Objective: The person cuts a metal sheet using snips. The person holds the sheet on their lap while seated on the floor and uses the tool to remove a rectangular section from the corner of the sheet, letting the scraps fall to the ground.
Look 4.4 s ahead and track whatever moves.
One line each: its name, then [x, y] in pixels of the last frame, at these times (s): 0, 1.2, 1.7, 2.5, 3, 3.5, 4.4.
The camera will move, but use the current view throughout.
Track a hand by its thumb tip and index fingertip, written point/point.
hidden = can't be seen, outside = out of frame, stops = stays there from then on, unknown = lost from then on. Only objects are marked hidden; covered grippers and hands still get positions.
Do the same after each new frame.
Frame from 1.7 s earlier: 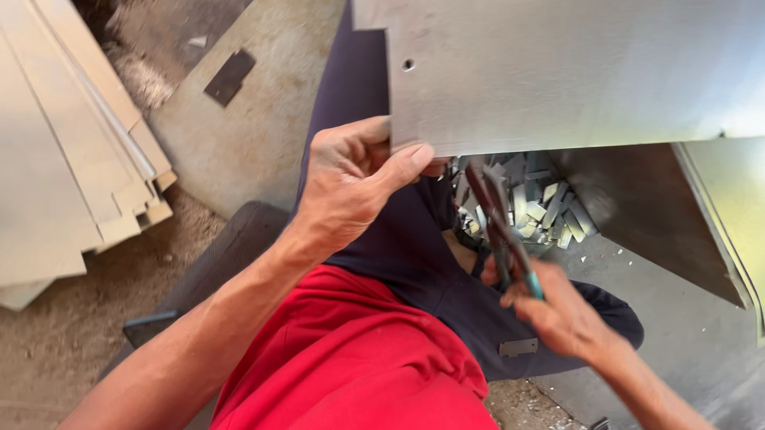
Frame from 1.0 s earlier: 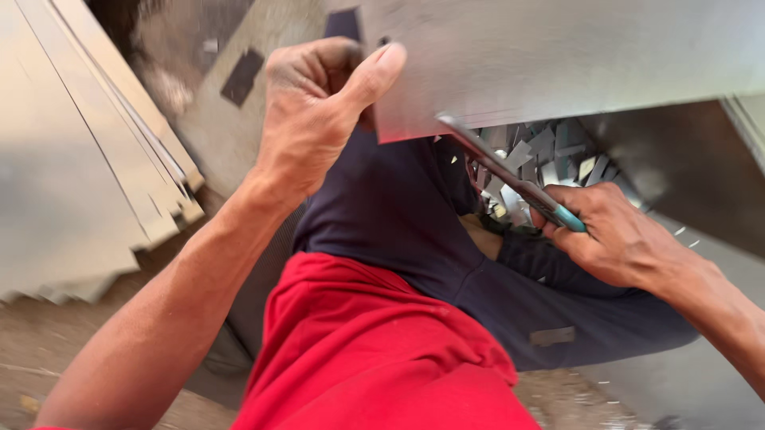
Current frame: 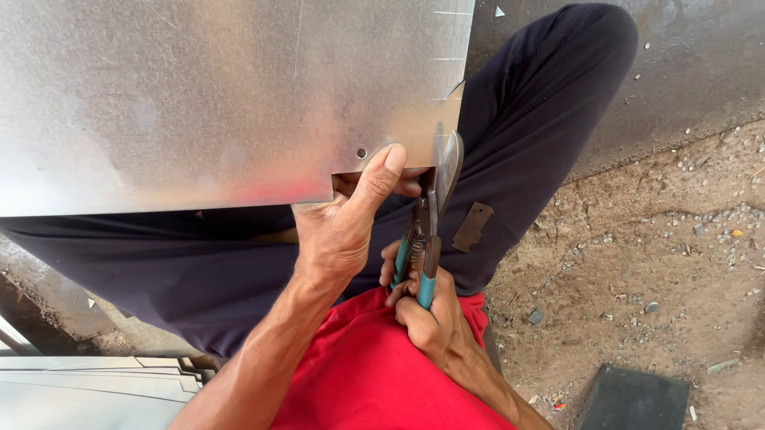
teal-handled tin snips: [428, 227] [313, 271] [284, 229] [242, 307] [258, 251] [265, 242] [225, 321]
large galvanized metal sheet: [233, 96] [24, 235] [41, 272] [50, 289] [58, 298] [62, 298] [43, 291]
left hand: [395, 156]/[401, 146] [137, 315]/[124, 305] [110, 332]/[124, 301] [107, 333]/[113, 310] [100, 336]/[110, 318] [104, 338]/[118, 322] [85, 355]/[83, 336]
right hand: [411, 308]/[387, 261] [389, 299]/[386, 282] [366, 255]/[342, 227] [326, 343]/[306, 312] [335, 268]/[316, 244] [348, 259]/[338, 250] [316, 337]/[298, 319]

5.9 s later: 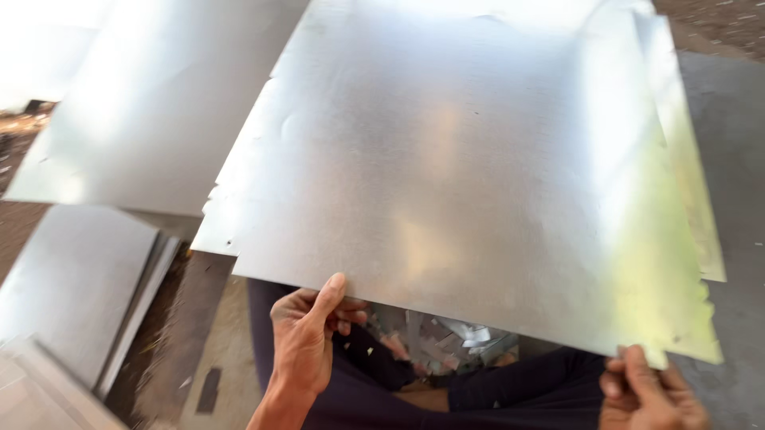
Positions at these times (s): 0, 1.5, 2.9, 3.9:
large galvanized metal sheet: [687, 161] [482, 91] [525, 223] [545, 250]
small notched metal template: [529, 406] [529, 406] outside [711, 404]
left hand: [336, 277]/[346, 299] [418, 189]/[414, 203] [537, 317]/[624, 312] [567, 314]/[633, 317]
right hand: [634, 349]/[630, 340] [725, 288]/outside [625, 424]/[633, 415] [709, 409]/[702, 393]

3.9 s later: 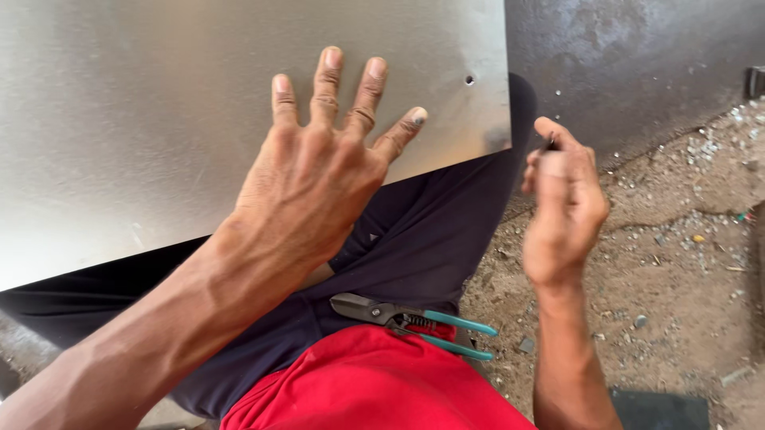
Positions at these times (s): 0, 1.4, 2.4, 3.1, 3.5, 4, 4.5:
teal-handled tin snips: [406, 320] [406, 320] [266, 298] [352, 271] [360, 258] [327, 255] [299, 258]
large galvanized metal sheet: [239, 107] [255, 110] [115, 256] [126, 204] [154, 193] [144, 205] [130, 204]
small notched metal template: [551, 146] [398, 210] stops
left hand: [343, 168]/[416, 110] [318, 149]/[339, 149] [176, 348]/[194, 335] [254, 216]/[278, 204] [260, 206]/[277, 195] [252, 229]/[263, 221] [254, 240]/[269, 233]
right hand: [545, 163]/[537, 140] [458, 301]/[453, 295] [369, 311]/[347, 288] [360, 365]/[338, 314] [360, 340]/[344, 306] [319, 323]/[312, 307] [303, 307]/[311, 302]

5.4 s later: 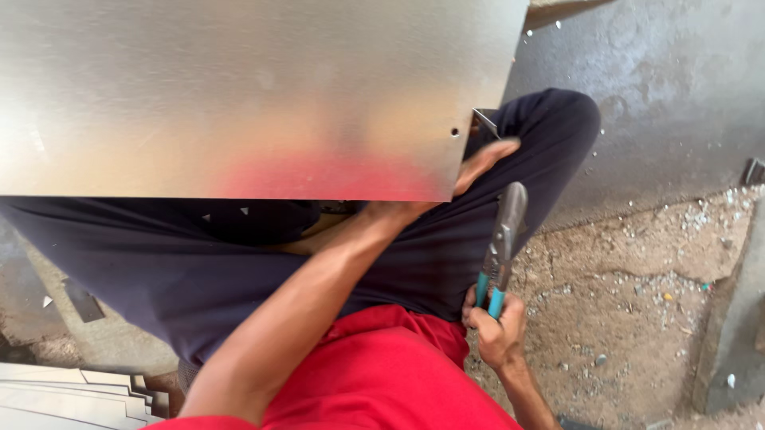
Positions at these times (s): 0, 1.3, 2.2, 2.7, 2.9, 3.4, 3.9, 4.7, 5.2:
teal-handled tin snips: [500, 253] [497, 205] [437, 229] [391, 216] [398, 209] [369, 217] [424, 220] [422, 227] [445, 214]
large galvanized metal sheet: [251, 96] [403, 56] [225, 133] [221, 149] [222, 148] [222, 141] [168, 113] [236, 108] [239, 113]
left hand: [466, 164]/[459, 138] [527, 147]/[526, 138] [271, 235]/[247, 205] [260, 243]/[229, 196] [263, 242]/[238, 200] [238, 249]/[223, 220] [310, 160]/[317, 152] [338, 156]/[348, 148] [346, 153]/[356, 148]
right hand: [477, 312]/[469, 306] [469, 266]/[453, 244] [489, 287]/[448, 250] [445, 261]/[413, 235] [445, 246]/[445, 239] [429, 257]/[426, 251] [425, 312]/[401, 279] [421, 304]/[407, 276] [464, 275]/[460, 275]

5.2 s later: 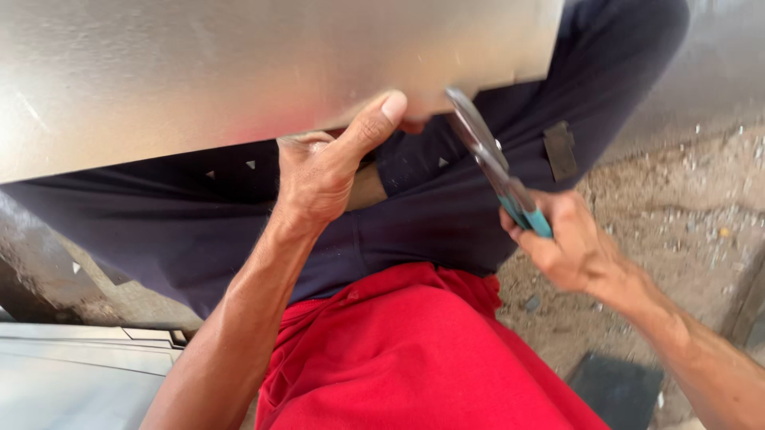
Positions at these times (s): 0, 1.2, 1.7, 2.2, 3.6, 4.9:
teal-handled tin snips: [497, 170] [543, 138] [482, 146] [514, 241] [333, 175] [462, 149]
large galvanized metal sheet: [263, 69] [278, 50] [258, 57] [256, 57] [241, 62] [200, 79]
left hand: [396, 111]/[404, 102] [430, 87]/[435, 76] [462, 80]/[456, 58] [496, 96]/[489, 75] [293, 110]/[333, 101] [389, 51]/[395, 53]
right hand: [521, 238]/[513, 236] [556, 222]/[549, 218] [427, 242]/[416, 227] [502, 283]/[494, 282] [516, 211]/[494, 191] [516, 202]/[529, 198]

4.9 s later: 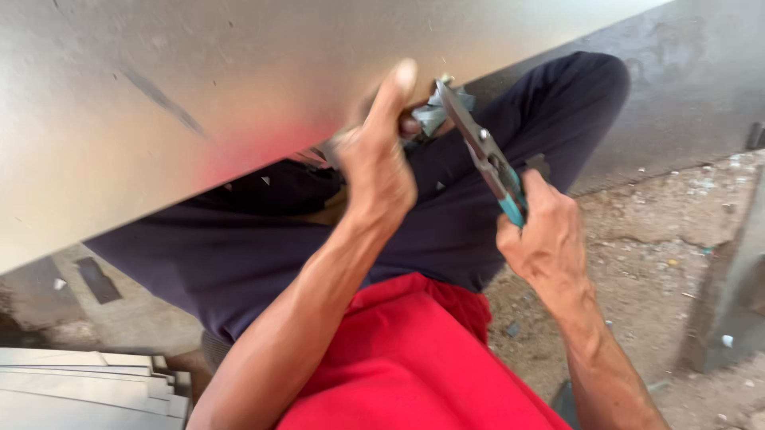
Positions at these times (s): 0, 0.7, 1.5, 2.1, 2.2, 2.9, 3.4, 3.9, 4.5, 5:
teal-handled tin snips: [484, 155] [431, 303] [99, 251] [110, 207] [163, 214] [299, 161] [397, 339] stops
large galvanized metal sheet: [239, 84] [202, 72] [55, 165] [64, 176] [74, 188] [67, 168] [87, 129] [137, 197] [175, 110] [149, 102]
small notched metal template: [538, 165] [538, 165] [538, 165] [538, 165] [538, 165] [538, 165] [538, 165] [538, 165] [571, 186] hidden
left hand: [409, 79]/[411, 82] outside [89, 198]/[130, 170] [165, 173]/[180, 153] [225, 150]/[227, 130] [216, 137]/[239, 122] outside [145, 387]/[136, 361] [300, 165]/[319, 178] [310, 141]/[332, 154]
right hand: [503, 224]/[514, 221] [596, 157]/[580, 133] [377, 226]/[350, 198] [376, 233]/[353, 211] [343, 284]/[322, 254] [453, 192]/[454, 182] [456, 248]/[480, 225] [297, 234]/[313, 253] [542, 168]/[551, 152] [393, 145]/[357, 142]

